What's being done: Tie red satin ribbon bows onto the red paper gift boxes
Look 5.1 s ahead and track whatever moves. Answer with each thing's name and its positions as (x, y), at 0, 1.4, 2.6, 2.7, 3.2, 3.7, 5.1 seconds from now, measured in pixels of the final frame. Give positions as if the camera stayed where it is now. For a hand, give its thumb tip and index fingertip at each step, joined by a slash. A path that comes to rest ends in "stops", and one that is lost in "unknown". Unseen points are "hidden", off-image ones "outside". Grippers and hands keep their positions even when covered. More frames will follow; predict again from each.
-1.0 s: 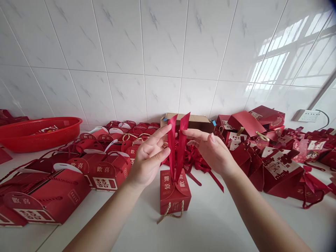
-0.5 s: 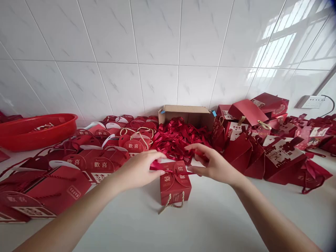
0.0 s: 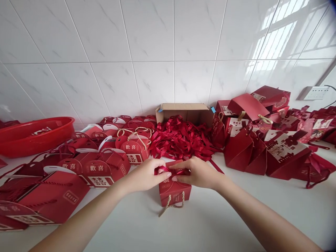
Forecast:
red satin ribbon: (169, 172) (169, 172) (173, 175) (173, 175) (168, 175) (169, 153) (168, 151)
left hand: (170, 174)/(159, 176) (168, 171)/(160, 175) (164, 169)/(151, 176) (165, 169)/(152, 177) (141, 144)/(145, 140) (148, 120)/(137, 114) (157, 120)/(154, 124)
right hand: (174, 180)/(168, 171) (175, 179)/(171, 180) (187, 167)/(191, 165) (188, 168)/(192, 166) (206, 145)/(208, 149) (188, 129)/(178, 120) (178, 123)/(173, 121)

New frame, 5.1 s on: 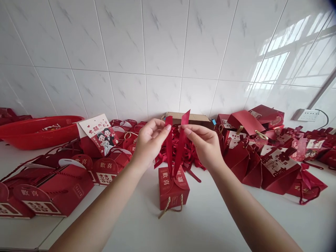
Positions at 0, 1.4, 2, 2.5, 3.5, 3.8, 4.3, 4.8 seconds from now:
small red gift box with gold rope handle: (174, 188) (174, 188) (174, 188) (174, 188) (176, 188) (177, 191) (180, 194) (180, 193)
red satin ribbon: (177, 153) (178, 181) (180, 180) (183, 172) (178, 174) (177, 174) (178, 176) (184, 178)
left hand: (171, 127)/(167, 130) (169, 181)/(152, 183) (168, 178)/(153, 184) (178, 172)/(177, 164) (166, 176)/(159, 184) (166, 176)/(158, 188) (187, 158)/(186, 165) (178, 169)/(176, 172)
right hand: (187, 130)/(183, 129) (190, 182)/(200, 185) (197, 184)/(197, 186) (187, 177)/(181, 171) (178, 174)/(175, 178) (176, 175)/(175, 181) (177, 177)/(177, 185) (178, 173)/(183, 180)

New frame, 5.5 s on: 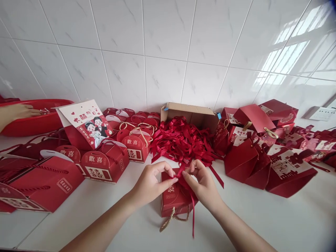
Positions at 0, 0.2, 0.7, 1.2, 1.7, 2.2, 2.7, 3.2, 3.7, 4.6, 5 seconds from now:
red satin ribbon: (182, 178) (181, 179) (179, 181) (180, 179) (178, 179) (178, 186) (178, 185) (179, 186) (178, 186) (177, 187) (173, 187)
left hand: (175, 178)/(172, 179) (175, 177)/(172, 179) (174, 178)/(174, 177) (171, 176)/(174, 177) (170, 175)/(170, 170) (173, 179)/(174, 179) (172, 180)/(174, 184) (174, 180)/(174, 184) (170, 182)/(171, 184) (172, 181)/(173, 184) (169, 179)/(170, 183)
right hand: (184, 171)/(193, 174) (184, 174)/(186, 173) (179, 181)/(176, 182) (179, 178)/(178, 185) (178, 176)/(175, 182) (183, 181)/(177, 180) (176, 182)/(176, 183) (179, 177)/(180, 187) (178, 180)/(178, 190) (179, 184)/(175, 189) (184, 178)/(183, 185)

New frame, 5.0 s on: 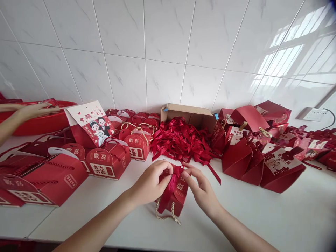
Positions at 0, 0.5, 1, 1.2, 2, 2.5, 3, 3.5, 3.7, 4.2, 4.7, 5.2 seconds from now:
red satin ribbon: (173, 181) (172, 179) (171, 181) (170, 182) (172, 181) (173, 180) (168, 182) (167, 186) stops
left hand: (169, 174)/(170, 178) (168, 172)/(169, 177) (169, 174)/(168, 177) (170, 175)/(172, 177) (171, 174)/(179, 165) (170, 174)/(177, 163) (167, 175)/(169, 170) (166, 170)/(174, 173) (167, 172)/(172, 174) (173, 175)/(171, 179) (175, 167)/(174, 175) (176, 168)/(172, 177)
right hand: (183, 173)/(182, 179) (189, 174)/(181, 168) (177, 169)/(173, 155) (189, 177)/(179, 162) (177, 166)/(176, 165) (177, 170)/(174, 168) (185, 178)/(168, 182) (180, 183)/(165, 188) stops

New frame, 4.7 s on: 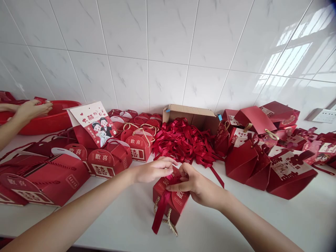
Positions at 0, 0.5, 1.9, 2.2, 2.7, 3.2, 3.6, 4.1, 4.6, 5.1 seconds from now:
small red gift box with gold rope handle: (171, 197) (171, 198) (173, 197) (173, 198) (174, 183) (173, 181) (174, 182) stops
red satin ribbon: (168, 188) (168, 188) (174, 182) (173, 182) (173, 168) (174, 167) (175, 169) stops
left hand: (176, 170)/(175, 178) (177, 171)/(173, 179) (178, 187)/(175, 179) (179, 176)/(173, 179) (178, 166)/(173, 165) (178, 165)/(168, 169) (178, 169)/(170, 167) (180, 169)/(173, 167) (180, 172)/(170, 169) (175, 163)/(172, 170)
right hand: (180, 187)/(166, 192) (180, 186)/(166, 191) (189, 160)/(190, 169) (178, 173)/(189, 178) (177, 158)/(185, 165) (179, 157)/(184, 163) (180, 158)/(185, 163) (180, 158)/(186, 164) (182, 158)/(188, 163) (190, 165)/(184, 158)

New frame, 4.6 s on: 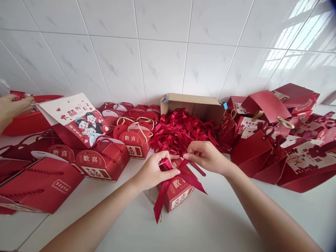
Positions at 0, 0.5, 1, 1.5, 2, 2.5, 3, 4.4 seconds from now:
small red gift box with gold rope handle: (176, 186) (176, 187) (174, 190) (175, 191) (175, 192) (175, 189) (175, 190) (173, 193)
red satin ribbon: (176, 171) (176, 171) (174, 177) (173, 180) (173, 181) (177, 175) (177, 173) (175, 175)
left hand: (181, 173)/(170, 169) (175, 164)/(172, 171) (172, 162)/(166, 172) (174, 166)/(164, 172) (172, 166)/(161, 172) (177, 173)/(173, 169) (178, 174)/(174, 171) (178, 177)/(165, 178)
right hand: (183, 157)/(191, 161) (192, 165)/(185, 156) (176, 176)/(176, 174) (178, 179)/(180, 180) (177, 180)/(180, 179) (195, 175)/(191, 169) (186, 167)/(181, 161) (183, 163)/(180, 154)

